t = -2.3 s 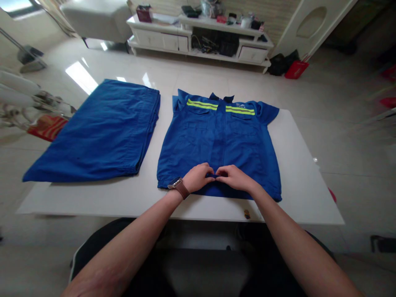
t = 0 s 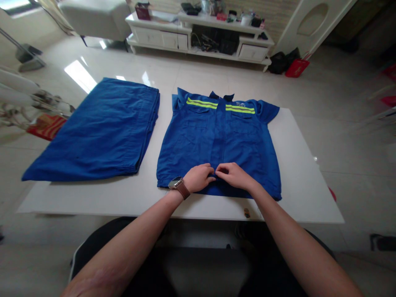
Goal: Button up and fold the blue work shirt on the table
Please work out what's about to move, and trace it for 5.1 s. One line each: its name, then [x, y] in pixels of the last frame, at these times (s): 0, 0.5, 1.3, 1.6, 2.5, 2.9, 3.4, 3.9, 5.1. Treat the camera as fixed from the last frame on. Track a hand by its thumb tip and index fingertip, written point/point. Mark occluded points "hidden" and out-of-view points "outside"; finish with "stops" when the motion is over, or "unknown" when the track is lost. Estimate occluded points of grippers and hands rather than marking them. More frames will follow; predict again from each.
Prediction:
blue work shirt with reflective stripes: [219, 142] [219, 146] [218, 171] [217, 165] [218, 186] stops
left hand: [215, 179]/[213, 178] [211, 195]/[210, 195] [198, 190]/[197, 189] [193, 190]/[195, 183] [205, 177]/[209, 168] [205, 179]/[210, 169] [205, 180]/[210, 168] [205, 180]/[213, 168] [206, 180]/[213, 165]
right hand: [216, 172]/[216, 177] [221, 170]/[218, 166] [231, 204]/[225, 189] [235, 186]/[233, 179] [229, 176]/[226, 170] [221, 179]/[215, 167] [217, 180]/[212, 167] [218, 184]/[213, 167] [217, 179]/[212, 166]

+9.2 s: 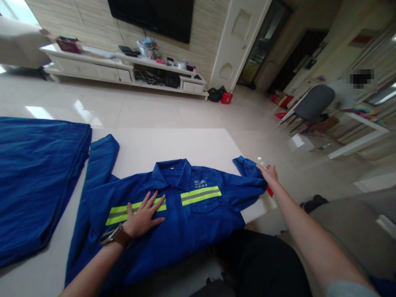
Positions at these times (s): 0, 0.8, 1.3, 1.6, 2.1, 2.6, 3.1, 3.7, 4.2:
blue work shirt with reflective stripes: [173, 216] [171, 217] [169, 217] [172, 211] [185, 202] [177, 206] [178, 208] [178, 206] [180, 204]
left hand: [163, 215]/[165, 196] [163, 214]/[164, 196] [165, 215]/[164, 190] [165, 207]/[164, 184] [171, 162]/[173, 159] [138, 197]/[139, 190] [131, 189]/[130, 183] [115, 160]/[110, 161] [36, 162]/[34, 159]

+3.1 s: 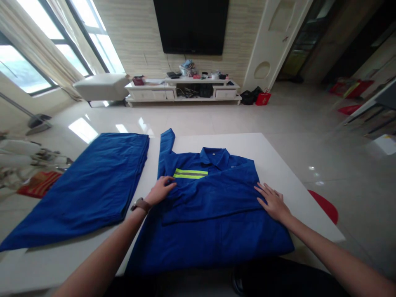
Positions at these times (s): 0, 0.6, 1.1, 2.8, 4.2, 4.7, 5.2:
blue work shirt with reflective stripes: [210, 210] [210, 208] [212, 206] [206, 216] [203, 200] [208, 225] outside
left hand: [173, 186]/[172, 181] [163, 161]/[160, 161] [122, 160]/[121, 158] [100, 145]/[107, 137] [151, 206]/[145, 206] [132, 294]/[136, 280] outside
right hand: [258, 197]/[253, 186] [258, 196]/[254, 186] [258, 196]/[254, 187] [260, 195]/[257, 186] [257, 194]/[264, 200] [297, 262]/[287, 248] unknown

